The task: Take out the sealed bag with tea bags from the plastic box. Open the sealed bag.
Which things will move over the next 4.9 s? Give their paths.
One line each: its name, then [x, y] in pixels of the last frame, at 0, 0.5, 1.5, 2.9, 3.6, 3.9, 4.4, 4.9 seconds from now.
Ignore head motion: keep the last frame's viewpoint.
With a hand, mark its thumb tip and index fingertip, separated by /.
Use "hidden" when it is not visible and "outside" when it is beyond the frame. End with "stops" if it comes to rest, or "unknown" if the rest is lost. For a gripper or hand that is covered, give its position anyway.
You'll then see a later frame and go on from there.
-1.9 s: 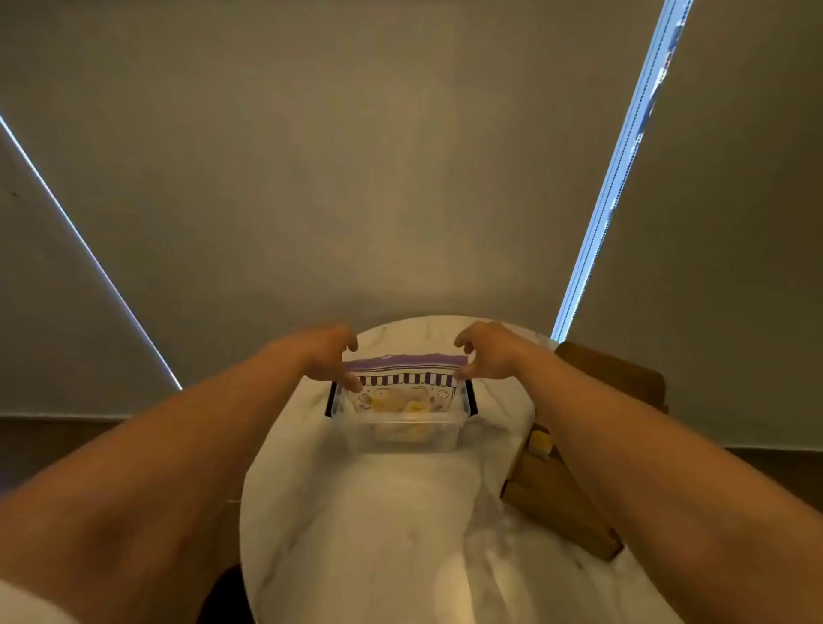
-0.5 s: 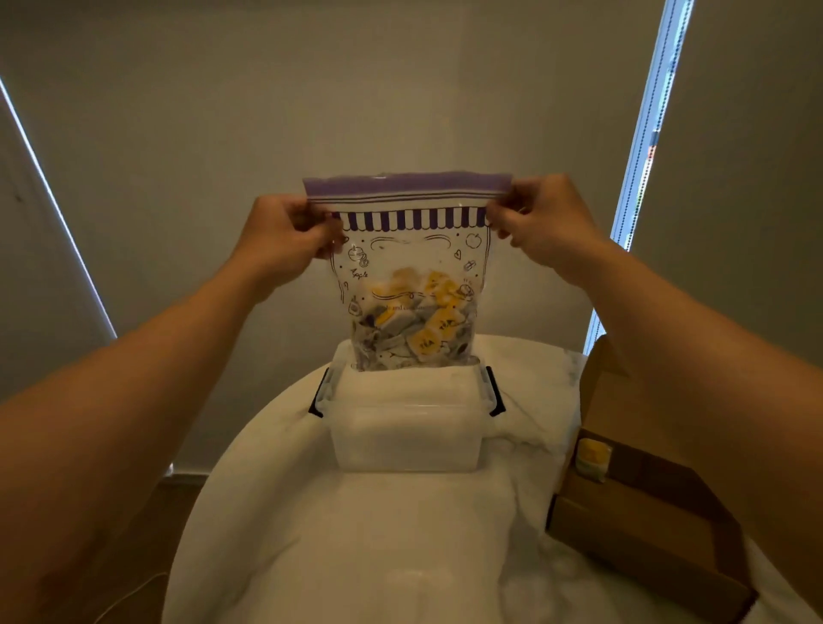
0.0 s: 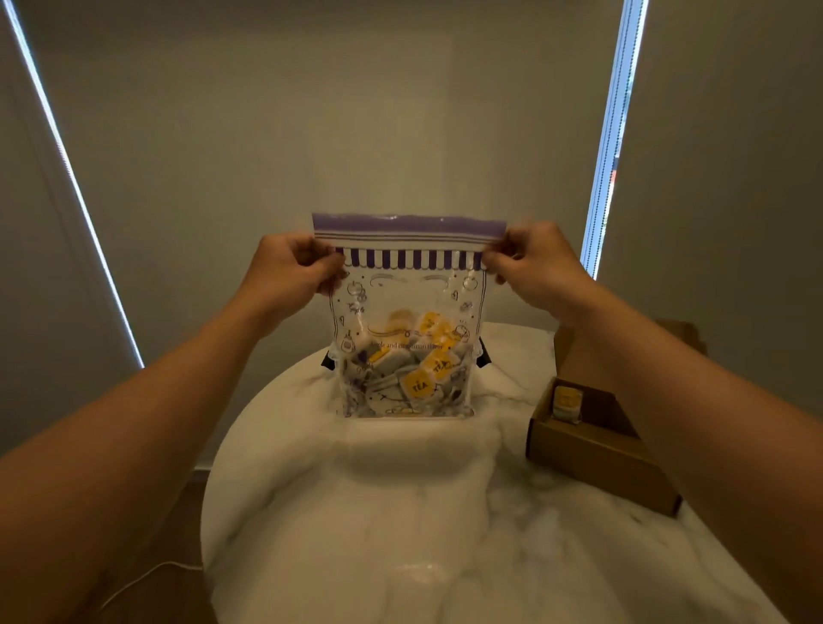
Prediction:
clear zip bag with purple seal: [408, 318] [399, 394] [435, 507] [444, 523] [453, 517] [455, 517] [449, 527] [464, 516]
left hand: [336, 258]/[343, 250] [325, 354]/[336, 334] [406, 559]/[416, 540] [411, 576]/[402, 562] [413, 554]/[426, 562] [418, 554]/[433, 552] [403, 541]/[439, 525] [435, 547]/[464, 536]
right hand: [485, 250]/[476, 239] [478, 331]/[468, 324] [522, 494]/[510, 485] [411, 568]/[392, 600] [417, 574]/[401, 604] [417, 565]/[403, 596] [418, 580]/[402, 622] [466, 518]/[452, 571]

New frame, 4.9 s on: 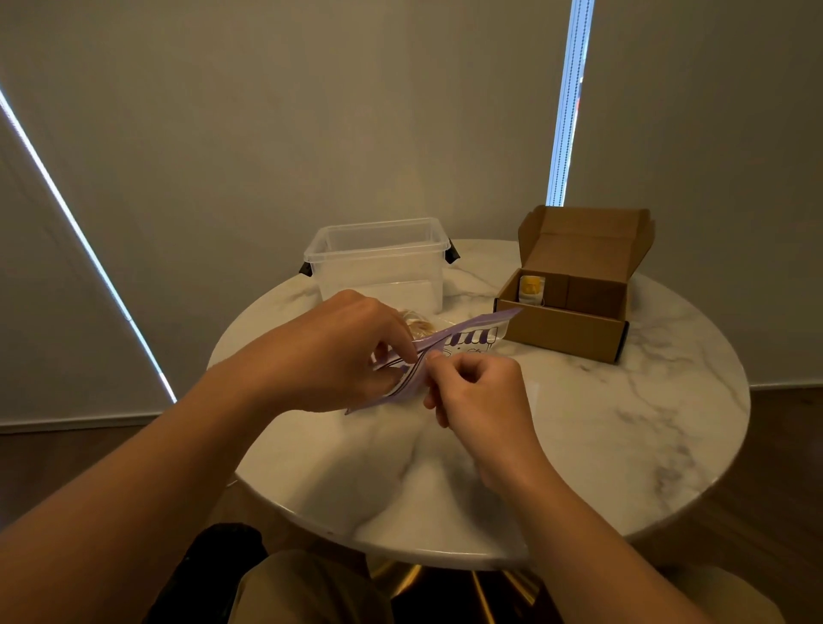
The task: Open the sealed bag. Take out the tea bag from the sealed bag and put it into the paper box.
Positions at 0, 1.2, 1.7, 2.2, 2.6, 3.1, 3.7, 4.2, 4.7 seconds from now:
clear zip bag with purple seal: [427, 347] [425, 359] [422, 352] [432, 365] [427, 361] [438, 368] [435, 340] [442, 328] [449, 343]
left hand: [403, 372]/[428, 363] [400, 353]/[456, 314] [399, 342]/[438, 283] [415, 345]/[465, 314] [401, 332]/[461, 278] [419, 399]/[448, 343] [420, 384]/[426, 247] [440, 343]/[431, 255] [430, 365]/[451, 281]
right hand: [429, 349]/[419, 389] [464, 356]/[453, 380] [474, 384]/[465, 413] [482, 336]/[476, 371] [486, 358]/[487, 396] [491, 353]/[488, 389] [487, 347]/[491, 380] [485, 329]/[492, 360] [499, 315]/[513, 353]

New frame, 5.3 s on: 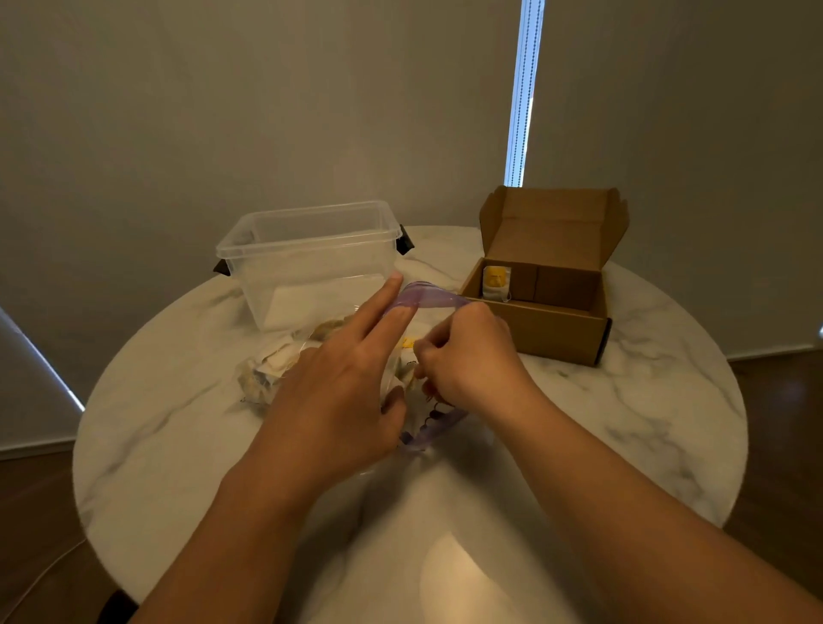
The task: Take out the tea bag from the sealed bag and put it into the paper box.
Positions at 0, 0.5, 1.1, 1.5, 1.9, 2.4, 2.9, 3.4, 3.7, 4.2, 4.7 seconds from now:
clear zip bag with purple seal: [396, 367] [396, 367] [389, 361] [352, 350] [354, 353] [374, 356] [377, 357] [379, 355] [379, 355] [366, 352] [349, 337]
tea bag with yellow tag: hidden hidden [414, 354] [383, 350] [404, 349] [479, 325] [501, 273] [494, 288] [496, 280] stops
left hand: [400, 392]/[418, 287] [400, 396]/[424, 292] [365, 388]/[390, 276] [309, 375]/[342, 269] [323, 379]/[331, 288] [334, 383]/[343, 290] [340, 380]/[349, 293] [337, 381]/[356, 286] [338, 383]/[355, 290] [326, 365]/[331, 278] [316, 370]/[324, 277]
right hand: [415, 338]/[414, 357] [405, 327]/[421, 340] [427, 344]/[428, 354] [397, 340]/[397, 349] [409, 338]/[410, 341] [501, 314]/[497, 294] [504, 252]/[496, 249] [498, 269]/[490, 266] [504, 260]/[497, 259] [463, 264]/[466, 266] [335, 381]/[320, 358]

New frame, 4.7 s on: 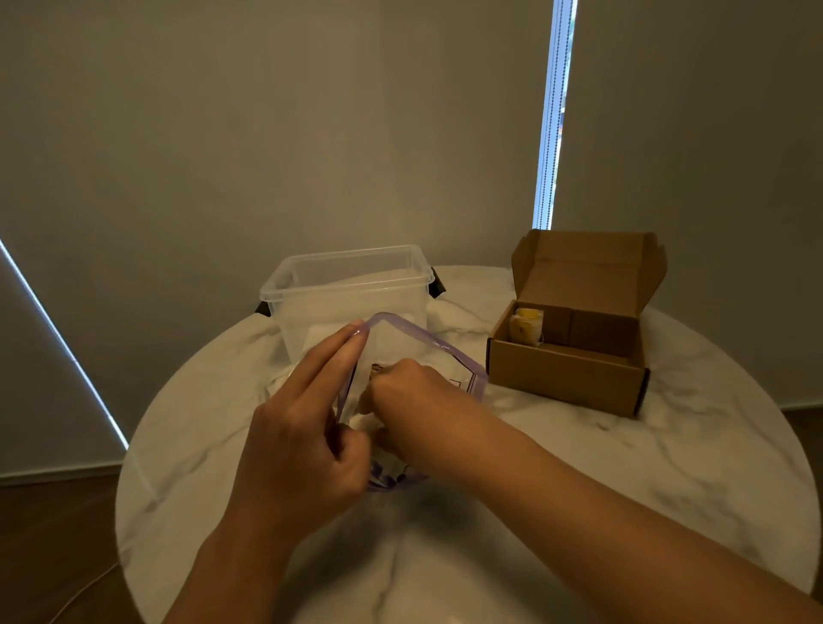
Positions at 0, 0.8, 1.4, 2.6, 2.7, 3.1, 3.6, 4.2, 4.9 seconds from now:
clear zip bag with purple seal: [386, 386] [395, 406] [409, 402] [405, 403] [404, 402] [390, 404] stops
tea bag with yellow tag: hidden [414, 388] [567, 290] [529, 330] stops
right hand: [369, 427]/[354, 403] [424, 383]/[413, 372] [570, 288]/[567, 280] [546, 305]/[553, 299] [538, 300]/[544, 297] [396, 418]/[382, 398] [362, 405]/[360, 380] [383, 423]/[366, 398] [372, 412]/[359, 387]

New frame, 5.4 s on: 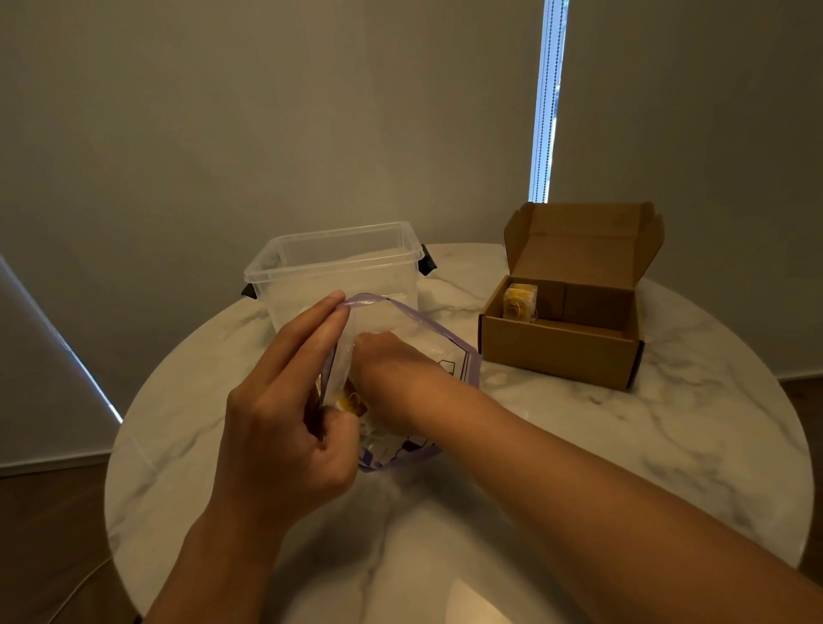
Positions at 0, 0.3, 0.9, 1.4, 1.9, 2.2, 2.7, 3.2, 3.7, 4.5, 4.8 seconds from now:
clear zip bag with purple seal: [373, 386] [370, 387] [365, 386] [368, 385] [392, 388] [395, 386] [394, 387] [398, 398] [396, 397] [384, 404] [382, 402]
tea bag with yellow tag: hidden hidden hidden hidden [504, 349] [573, 258] [520, 302] [528, 314] stops
left hand: [338, 395]/[351, 306] [340, 393]/[352, 303] [343, 391]/[352, 303] [343, 392]/[353, 304] [355, 390]/[361, 304] [359, 388]/[361, 307] [357, 388]/[355, 307] [361, 394]/[361, 320] [360, 395]/[381, 318] [349, 408]/[377, 323] [350, 408]/[375, 323]
right hand: [363, 402]/[346, 364] [362, 392]/[353, 370] [367, 402]/[358, 379] [376, 416]/[363, 406] [501, 318]/[493, 311] [576, 249]/[579, 246] [532, 301]/[530, 301] [540, 261]/[536, 266] [453, 361]/[442, 366] [363, 408]/[357, 408] [370, 402]/[362, 408]

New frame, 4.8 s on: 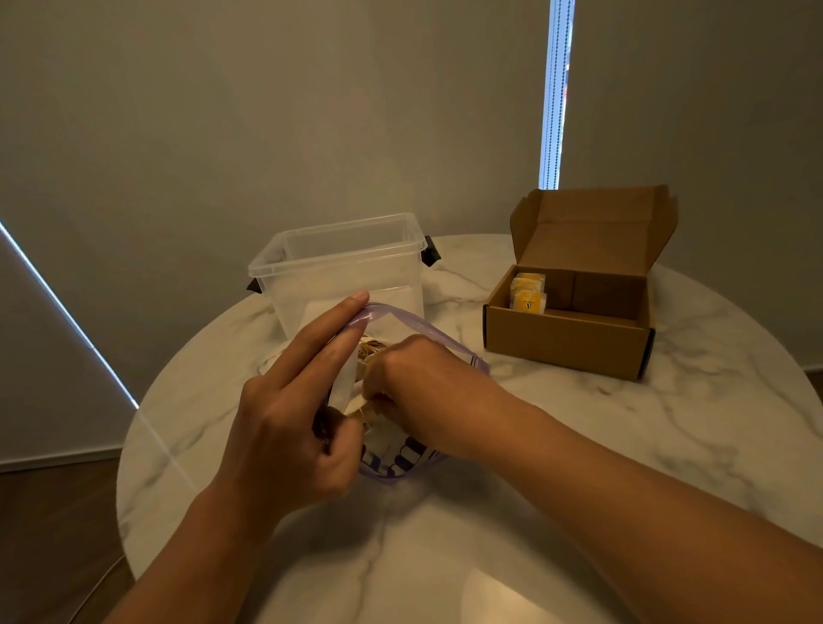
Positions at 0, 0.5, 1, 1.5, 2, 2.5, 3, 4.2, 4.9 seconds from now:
clear zip bag with purple seal: [378, 392] [380, 394] [402, 391] [404, 390] [404, 390] [393, 392] [377, 392] [384, 390] [404, 390]
tea bag with yellow tag: hidden hidden [498, 314] [528, 292] [527, 302] stops
tea bag with yellow tag: hidden hidden hidden hidden hidden hidden hidden [404, 434] [569, 271]
right hand: [371, 394]/[363, 399] [384, 390]/[371, 385] [525, 296]/[512, 288] [538, 277]/[536, 280] [535, 284]/[543, 287] [420, 377]/[407, 369] [384, 380]/[376, 374] [401, 402]/[393, 400] [570, 242]/[561, 241]

